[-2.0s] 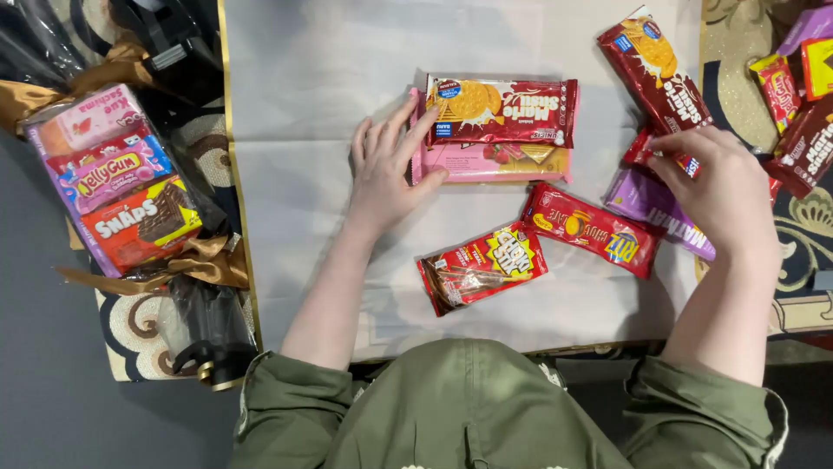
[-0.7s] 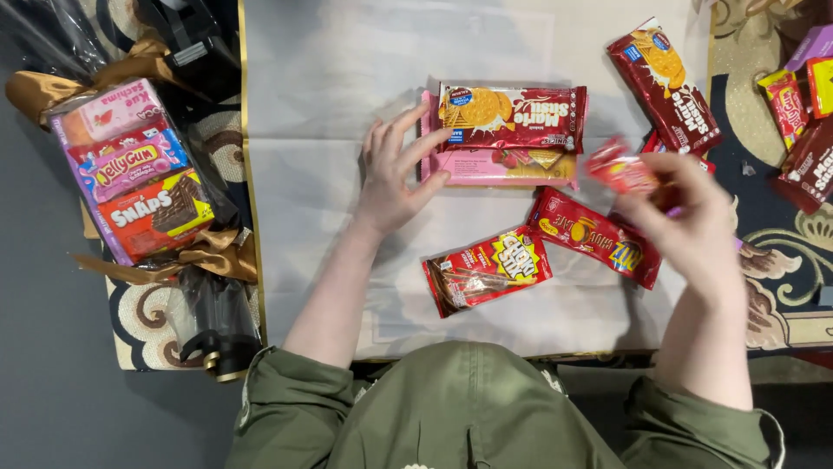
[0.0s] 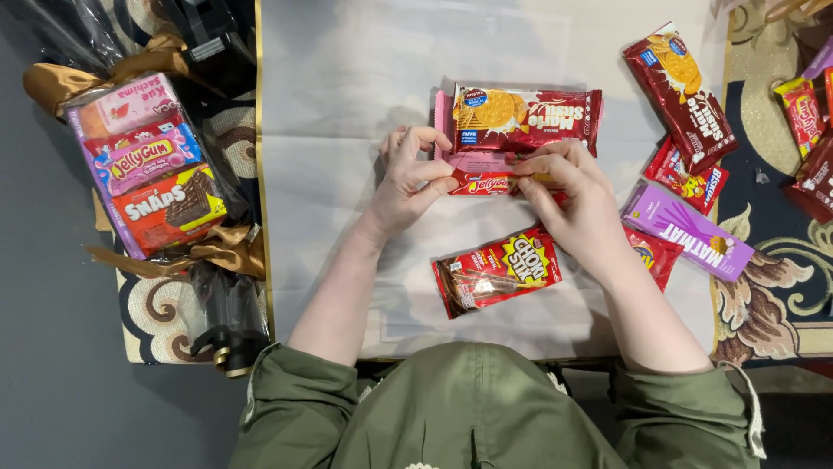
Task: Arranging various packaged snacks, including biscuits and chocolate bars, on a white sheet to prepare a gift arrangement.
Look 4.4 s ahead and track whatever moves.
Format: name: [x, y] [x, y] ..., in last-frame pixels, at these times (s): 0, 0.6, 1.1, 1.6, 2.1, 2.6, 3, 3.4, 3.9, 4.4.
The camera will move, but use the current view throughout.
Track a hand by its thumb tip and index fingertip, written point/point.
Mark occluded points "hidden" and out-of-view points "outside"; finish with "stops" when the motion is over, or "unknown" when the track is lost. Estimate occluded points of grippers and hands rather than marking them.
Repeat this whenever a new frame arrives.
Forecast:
maroon Marie Susu biscuit pack: [681, 98] [681, 98] [681, 98] [681, 98] [681, 98] [681, 98] [681, 98] [674, 92] [514, 131] [519, 122]
red Jelly Gum packet: [495, 184] [539, 114] [526, 91] [563, 97] [699, 135] [820, 168] stops
left hand: [462, 180]/[447, 182] [461, 176]/[471, 146] [470, 181]/[476, 147] [465, 176]/[475, 149] [464, 173]/[474, 149] [460, 175]/[463, 130] [459, 171]/[463, 133] [449, 162]/[451, 126] [443, 159]/[446, 120] [452, 167]/[450, 121]
right hand: [521, 180]/[519, 173] [557, 148]/[569, 89] [516, 122]/[519, 77] [558, 126]/[521, 108] [684, 110]/[692, 107] [586, 157]/[601, 76] [569, 174]/[563, 101] [660, 131]/[707, 75] [535, 169]/[537, 79] [539, 165]/[533, 75]

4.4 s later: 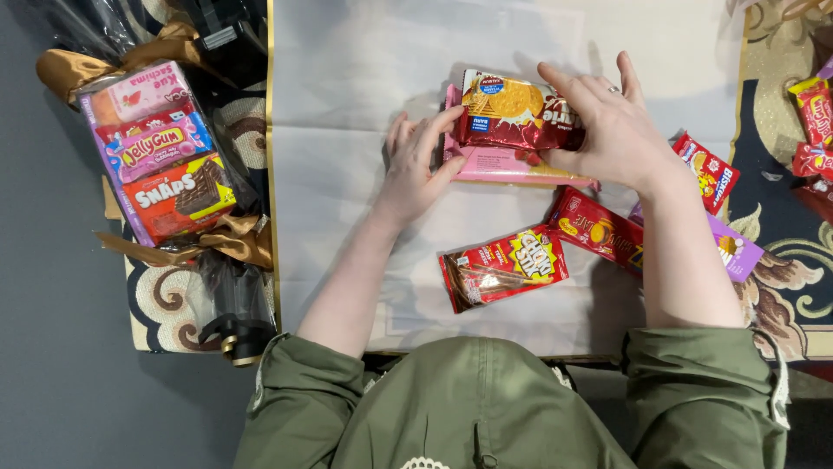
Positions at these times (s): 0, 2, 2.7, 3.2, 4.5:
purple Matmat box: [720, 242] [720, 242] [720, 242] [720, 242] [730, 145]
purple Matmat box: hidden outside outside [733, 141] [736, 136]
right hand: [548, 159]/[544, 68] outside outside [728, 197]/[788, 155] [716, 189]/[781, 129]

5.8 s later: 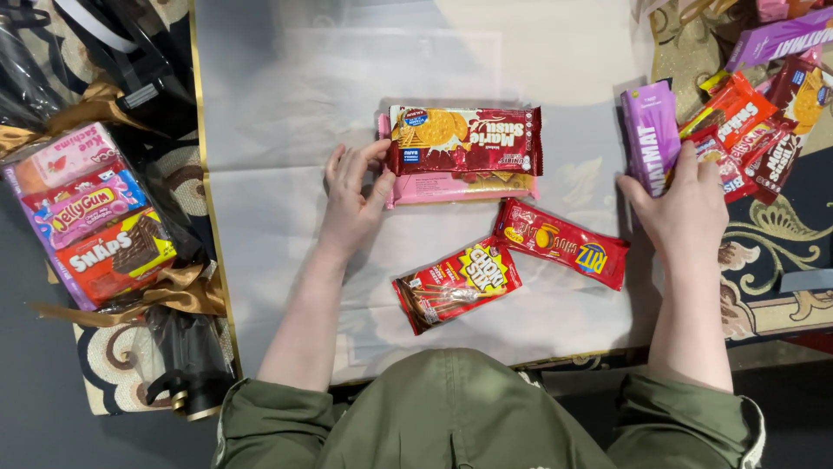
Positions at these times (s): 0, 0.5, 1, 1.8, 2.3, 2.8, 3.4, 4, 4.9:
maroon Marie Susu biscuit pack: hidden hidden outside [620, 161] stops
purple Matmat box: [638, 146] [630, 165] [630, 165] hidden hidden hidden hidden hidden hidden
purple Matmat box: [653, 138] [663, 154] stops
small red Biskuat packet: [722, 169] [722, 169] [722, 169] [717, 176] [774, 232] stops
orange Snaps packet: [729, 117] [729, 117] [729, 117] [729, 117] [729, 124] [761, 129] [653, 174] [477, 237] [458, 255]
left hand: [390, 175]/[388, 146] [389, 175]/[388, 146] [391, 175]/[387, 144] [389, 174]/[388, 147] [391, 174]/[389, 147] [390, 174]/[389, 148] [388, 173]/[387, 146] [470, 274]/[460, 189] [436, 248]/[434, 230]
right hand: [620, 179]/[689, 143] [824, 142]/outside outside [729, 173]/[744, 166] [689, 140]/[739, 162] [739, 156]/[784, 129] [673, 195]/[698, 169] [506, 246]/[511, 220] [750, 188]/[746, 175]

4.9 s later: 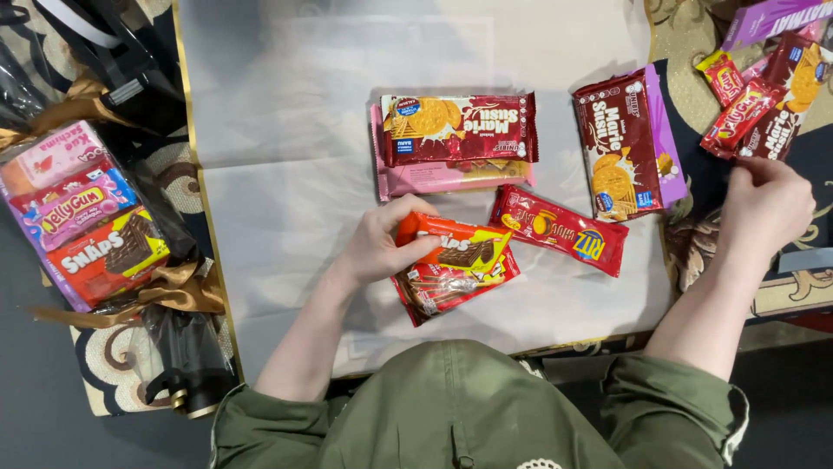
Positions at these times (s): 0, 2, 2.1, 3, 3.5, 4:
orange Snaps packet: [456, 245] [459, 259] [460, 259] [460, 256] [458, 254] [457, 222]
yellow Jelly Gum packet: [721, 78] hidden [793, 133] hidden hidden [747, 155]
pink Jelly Gum packet: hidden [784, 63] [784, 63] [791, 57] [754, 88] [720, 102]
left hand: [433, 240]/[431, 221] [442, 239]/[446, 227] [440, 238]/[442, 230] [438, 236]/[442, 229] [437, 234]/[441, 229] [430, 220]/[430, 195]

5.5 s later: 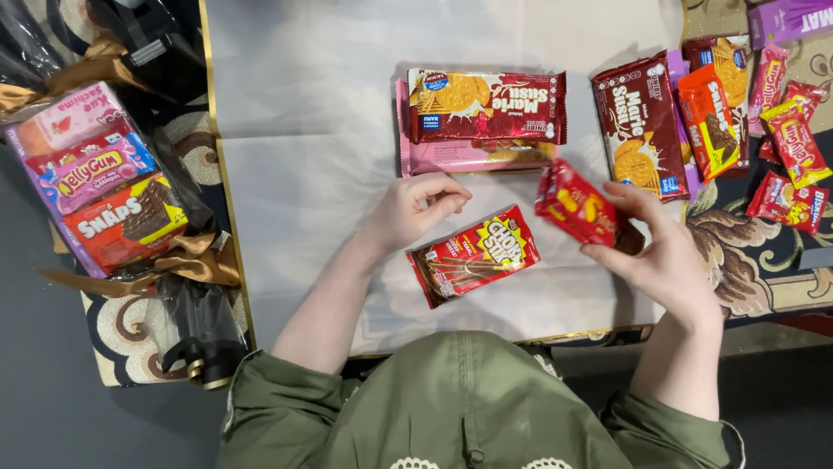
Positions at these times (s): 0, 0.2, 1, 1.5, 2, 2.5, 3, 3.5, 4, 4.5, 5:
maroon Marie Susu biscuit pack: [639, 130] [639, 130] [639, 130] [639, 130] [639, 130] [639, 130] [639, 130] [585, 86] [490, 97] [515, 59] [479, 94]
red Ritz packet: [582, 208] [505, 227] [489, 214] stops
left hand: [460, 200]/[467, 200] [456, 207]/[461, 173] [453, 206]/[458, 185] [455, 208]/[460, 186] [455, 208]/[461, 187] [456, 207]/[461, 191] [459, 210]/[464, 185] [438, 163]/[414, 69] [438, 159]/[411, 64] stops
right hand: [584, 253]/[604, 189] [524, 257]/[526, 201] [528, 152]/[559, 76] [522, 136]/[549, 72] [524, 133]/[541, 83] [524, 132]/[546, 75] [581, 143]/[652, 70] [578, 126]/[606, 33] [528, 148]/[525, 47] [554, 106]/[558, 1] [512, 146]/[489, 53]

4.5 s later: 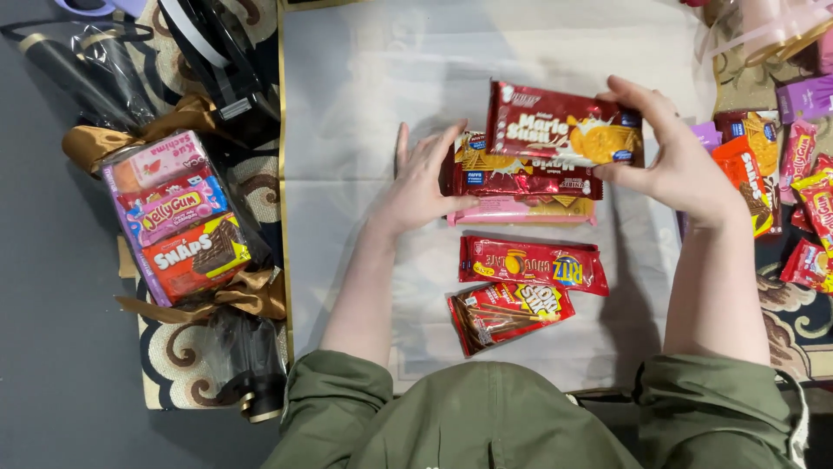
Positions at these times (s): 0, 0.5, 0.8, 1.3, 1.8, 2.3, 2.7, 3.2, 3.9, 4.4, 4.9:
maroon Marie Susu biscuit pack: [525, 169] hidden hidden hidden hidden hidden [663, 141] hidden hidden hidden hidden
maroon Marie Susu biscuit pack: [566, 128] [528, 151] [530, 155] [528, 152] [536, 158] [531, 159] [689, 142] [696, 157] stops
red Ritz packet: [532, 264] [532, 264] [532, 264] [532, 264] [532, 264] [532, 264] [532, 264] [532, 264] [532, 264] [529, 261] [544, 193]
left hand: [480, 203]/[464, 125] [482, 206]/[460, 125] [484, 205]/[461, 119] [477, 199]/[462, 120] [486, 207]/[465, 118] [485, 211]/[466, 121] [481, 214]/[474, 135] [481, 196]/[474, 133] [480, 187]/[473, 134] [468, 179]/[472, 140] [463, 165]/[471, 138]
right hand: [601, 172]/[610, 82] [557, 203]/[541, 120] [558, 200]/[540, 116] [543, 203]/[536, 119] [547, 228]/[555, 194] [535, 208]/[535, 117] [650, 177]/[735, 113] [583, 233]/[602, 191] [584, 224]/[602, 186] [557, 290]/[556, 244] [572, 221]/[583, 168]

